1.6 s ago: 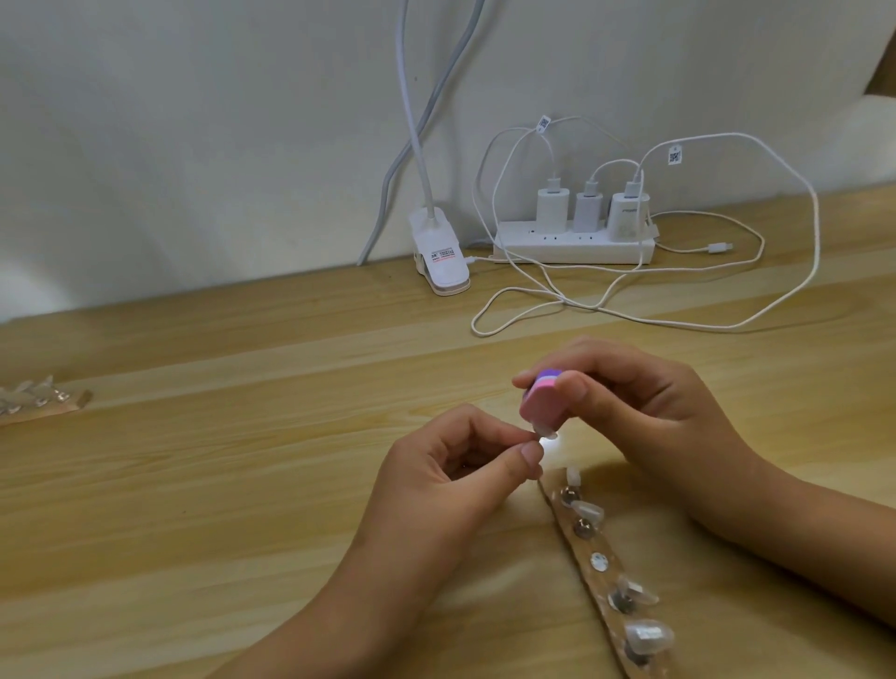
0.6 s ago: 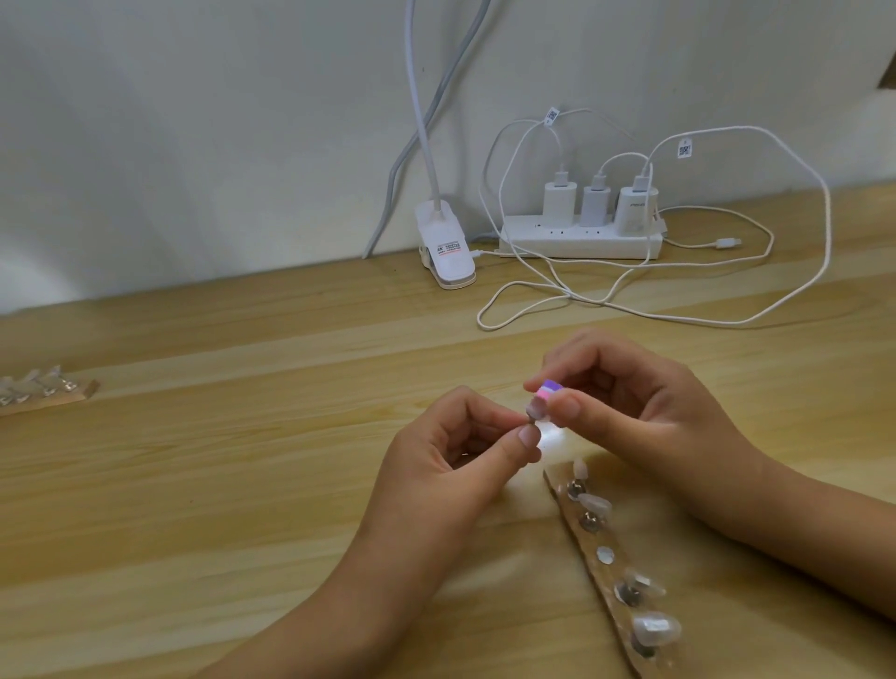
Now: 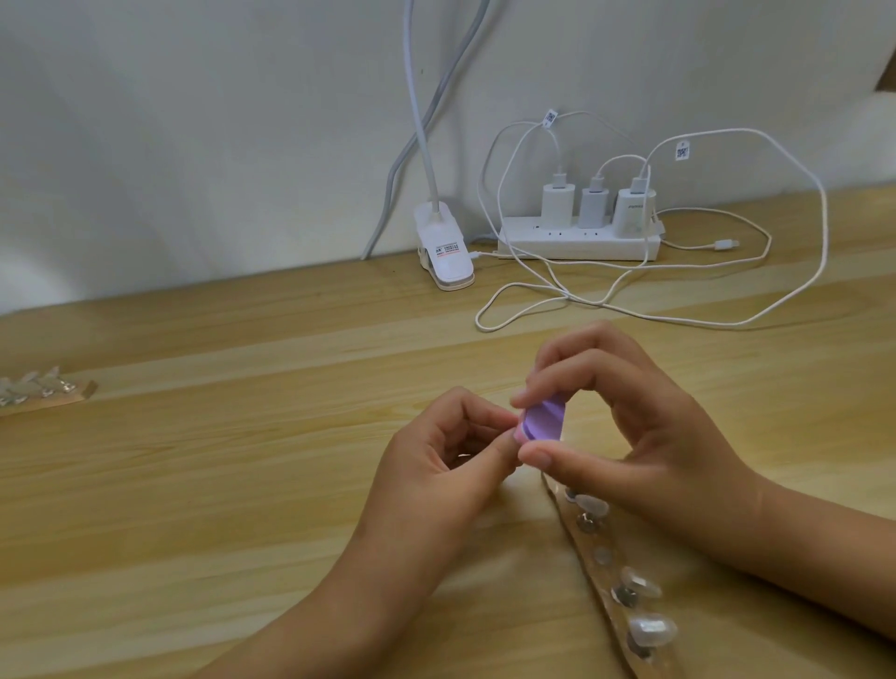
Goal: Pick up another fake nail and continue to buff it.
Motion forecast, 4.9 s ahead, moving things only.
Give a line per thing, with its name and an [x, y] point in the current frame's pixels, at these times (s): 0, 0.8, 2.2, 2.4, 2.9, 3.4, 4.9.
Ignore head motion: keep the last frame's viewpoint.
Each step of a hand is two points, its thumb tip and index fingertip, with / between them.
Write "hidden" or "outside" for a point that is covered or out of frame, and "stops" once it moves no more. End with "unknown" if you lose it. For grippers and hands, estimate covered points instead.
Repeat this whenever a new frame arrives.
pink and purple nail buffer: [542, 420] [541, 399] [540, 403] [540, 408] [544, 399] [535, 404] [541, 400]
left hand: [545, 438]/[532, 434] [545, 433]/[532, 439] [543, 445]/[538, 442] [547, 444]/[543, 444] [543, 443]/[551, 438] [541, 439]/[545, 443] [541, 430]/[534, 431]
right hand: [524, 437]/[517, 395] [538, 391]/[528, 389] [541, 385]/[526, 392] [542, 389]/[526, 397] [546, 387]/[523, 391] [545, 384]/[517, 395] [532, 385]/[531, 389]

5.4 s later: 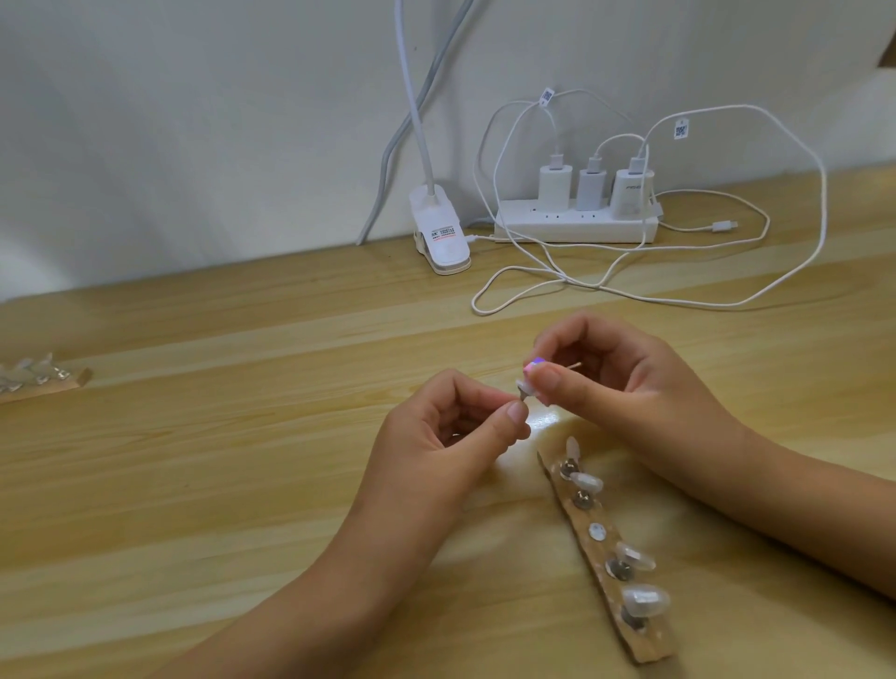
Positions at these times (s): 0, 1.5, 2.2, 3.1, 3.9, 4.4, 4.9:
pink and purple nail buffer: [536, 374] [552, 353] [549, 351] [567, 312] [528, 385] [528, 409] [533, 411]
fake nail on metal stand: [524, 392] [609, 520] [614, 530] stops
fake nail on metal stand: [629, 563] [629, 563] [666, 561] [497, 391] hidden hidden hidden
cardboard strip with nail stands: [599, 538] [599, 538] [638, 549] [608, 551] stops
left hand: [527, 413]/[524, 413] [605, 523]/[593, 511] [648, 585]/[663, 554] [501, 411]/[519, 403] [538, 412]/[521, 428] [537, 417]/[516, 429] [532, 422]/[519, 438]
right hand: [527, 384]/[537, 374] [552, 333]/[537, 336] [554, 327]/[537, 333] [591, 275]/[552, 292] [515, 398]/[514, 378] [510, 427]/[509, 393] [516, 428]/[510, 399]

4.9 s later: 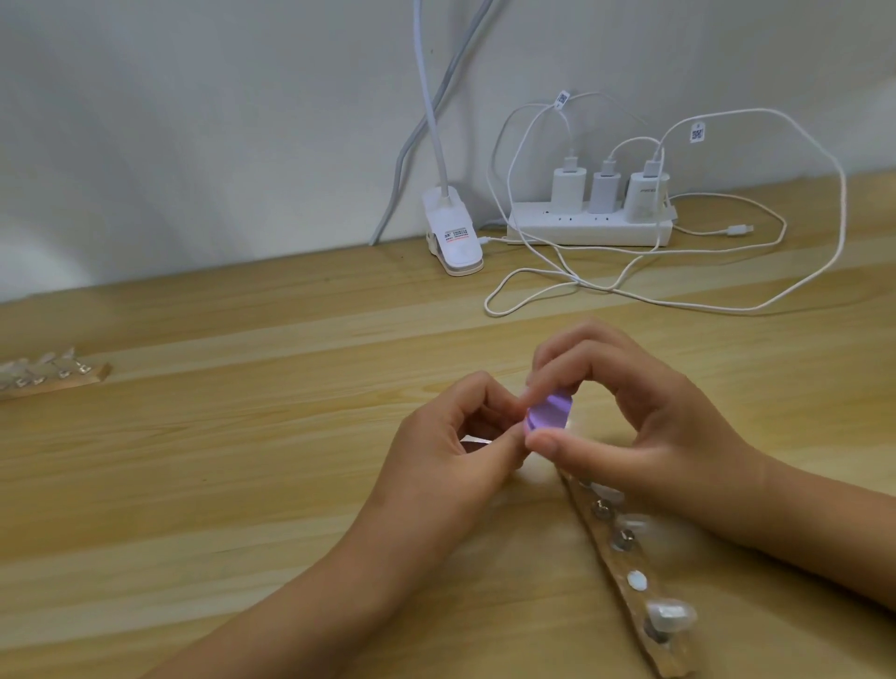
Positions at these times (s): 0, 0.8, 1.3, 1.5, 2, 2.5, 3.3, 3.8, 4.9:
pink and purple nail buffer: [549, 412] [547, 386] [546, 375] [545, 379] [542, 381] [541, 384] [588, 315] [576, 325] [546, 377]
fake nail on metal stand: hidden hidden [539, 399] [539, 400] [541, 403] [539, 402] [538, 414] [516, 431] [534, 400]
left hand: [547, 423]/[535, 438] [539, 412]/[526, 419] [541, 418]/[526, 421] [541, 418]/[525, 421] [543, 420]/[530, 423] [542, 420]/[531, 422] [513, 403]/[530, 373] [512, 432]/[525, 420] [540, 420]/[537, 420]
right hand: [532, 428]/[526, 399] [531, 407]/[527, 381] [557, 365]/[524, 357] [551, 373]/[526, 364] [555, 374]/[523, 369] [543, 382]/[517, 374] [609, 295]/[569, 297] [598, 305]/[555, 309] [548, 364]/[521, 360]

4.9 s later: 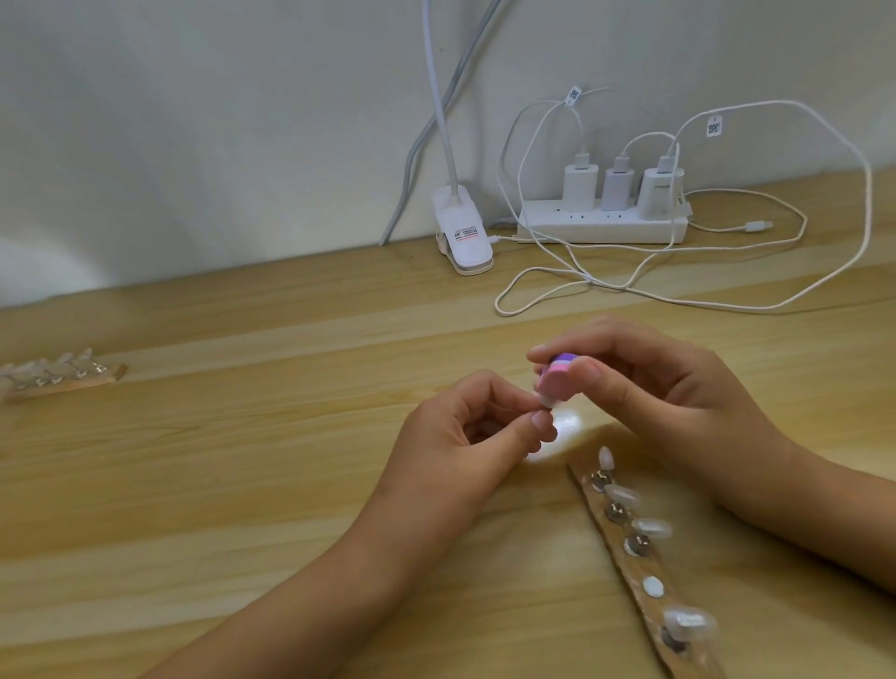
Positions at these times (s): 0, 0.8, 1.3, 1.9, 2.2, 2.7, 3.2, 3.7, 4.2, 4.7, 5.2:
pink and purple nail buffer: [559, 378] [553, 391] [556, 382] [556, 384] [554, 389] [556, 383] [558, 381] [574, 355] [559, 380] [552, 387] [551, 391]
fake nail on metal stand: [546, 402] [554, 410] [554, 407] [549, 404] [547, 406] [537, 405] [536, 396] [534, 387] [552, 405] stops
left hand: [552, 422]/[550, 422] [555, 427]/[544, 428] [555, 425]/[545, 426] [551, 422]/[544, 423] [546, 421]/[540, 423] [555, 415]/[548, 401] [549, 412]/[556, 423] [537, 409]/[548, 401] [551, 425]/[542, 424] [554, 429]/[544, 434] [551, 430]/[547, 431]
right hand: [561, 365]/[533, 361] [556, 382]/[532, 376] [556, 383]/[532, 374] [563, 386]/[540, 379] [555, 385]/[541, 377] [545, 407]/[534, 373] [539, 414]/[531, 376] [568, 354]/[558, 335] [565, 367]/[529, 357] [552, 383]/[521, 373] [545, 392]/[510, 375]

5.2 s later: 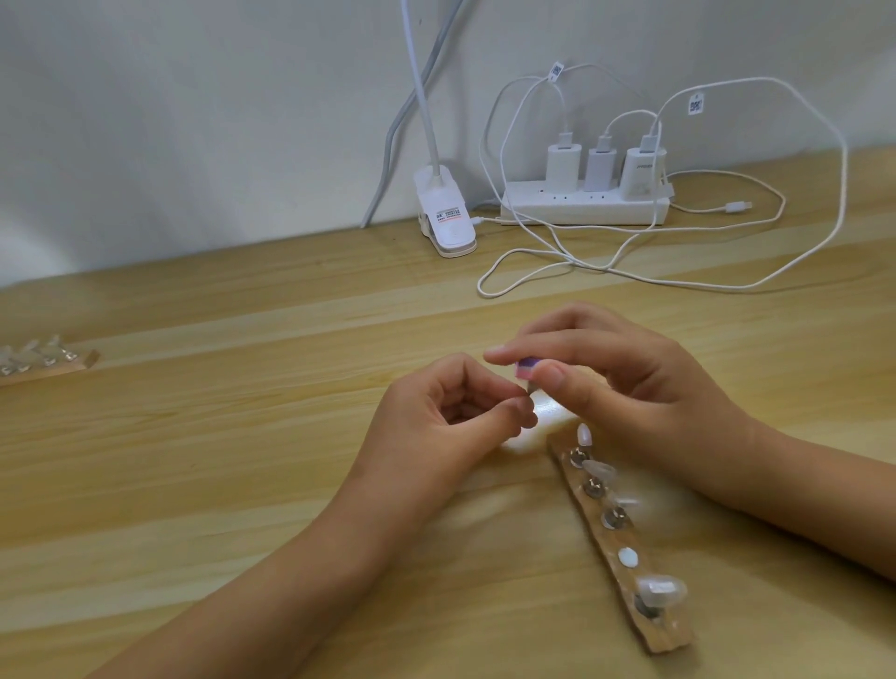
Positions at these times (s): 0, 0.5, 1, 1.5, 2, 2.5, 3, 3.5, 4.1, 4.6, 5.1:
pink and purple nail buffer: [529, 368] [529, 367] [531, 359] [529, 367] [527, 364] [531, 360] [546, 323] [551, 313] [533, 365] [526, 354] [542, 335]
fake nail on metal stand: [531, 388] [528, 382] [525, 380] [530, 383] [526, 380] [513, 370] [504, 360] [512, 357] [516, 366] [520, 374] [516, 365]
left hand: [530, 408]/[526, 408] [527, 404]/[519, 406] [528, 402]/[518, 402] [531, 407]/[523, 409] [525, 402]/[518, 406] [511, 388]/[504, 389] [523, 388]/[507, 368] [509, 374]/[511, 373] [527, 385]/[519, 393] [526, 385]/[520, 397] [527, 386]/[515, 379]
right hand: [524, 370]/[488, 353] [537, 347]/[520, 384] [535, 364]/[506, 361] [530, 359]/[500, 367] [540, 360]/[501, 353] [535, 357]/[502, 333] [572, 316]/[526, 293] [566, 331]/[549, 284] [528, 378]/[516, 342] [526, 369]/[510, 338] [555, 326]/[530, 317]

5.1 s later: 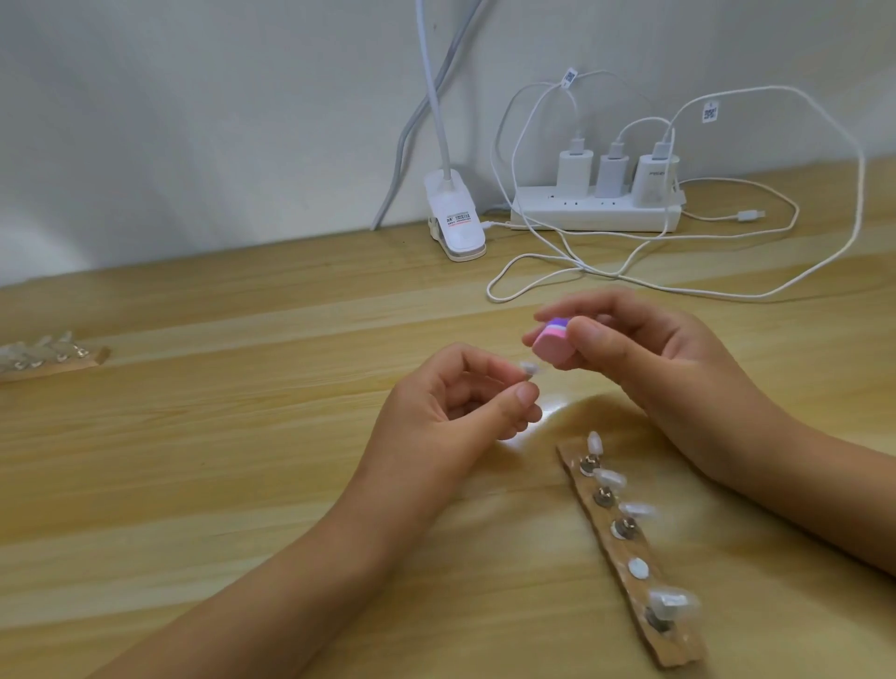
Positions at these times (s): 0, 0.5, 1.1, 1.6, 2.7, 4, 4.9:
pink and purple nail buffer: [554, 342] [548, 356] [537, 365] [544, 370] [551, 356] [544, 358] [540, 361]
fake nail on metal stand: [528, 371] [541, 384] [539, 385] [533, 382] [530, 376] [523, 367] [536, 379]
left hand: [539, 392]/[526, 385] [546, 402]/[532, 405] [547, 402]/[532, 407] [542, 394]/[528, 405] [528, 394]/[520, 398] [521, 390]/[512, 392] [534, 399]/[523, 403]
right hand: [568, 332]/[541, 323] [560, 336]/[525, 344] [542, 361]/[515, 349] [541, 370]/[518, 348] [549, 350]/[535, 347] [551, 364]/[524, 340] [555, 353]/[524, 345]

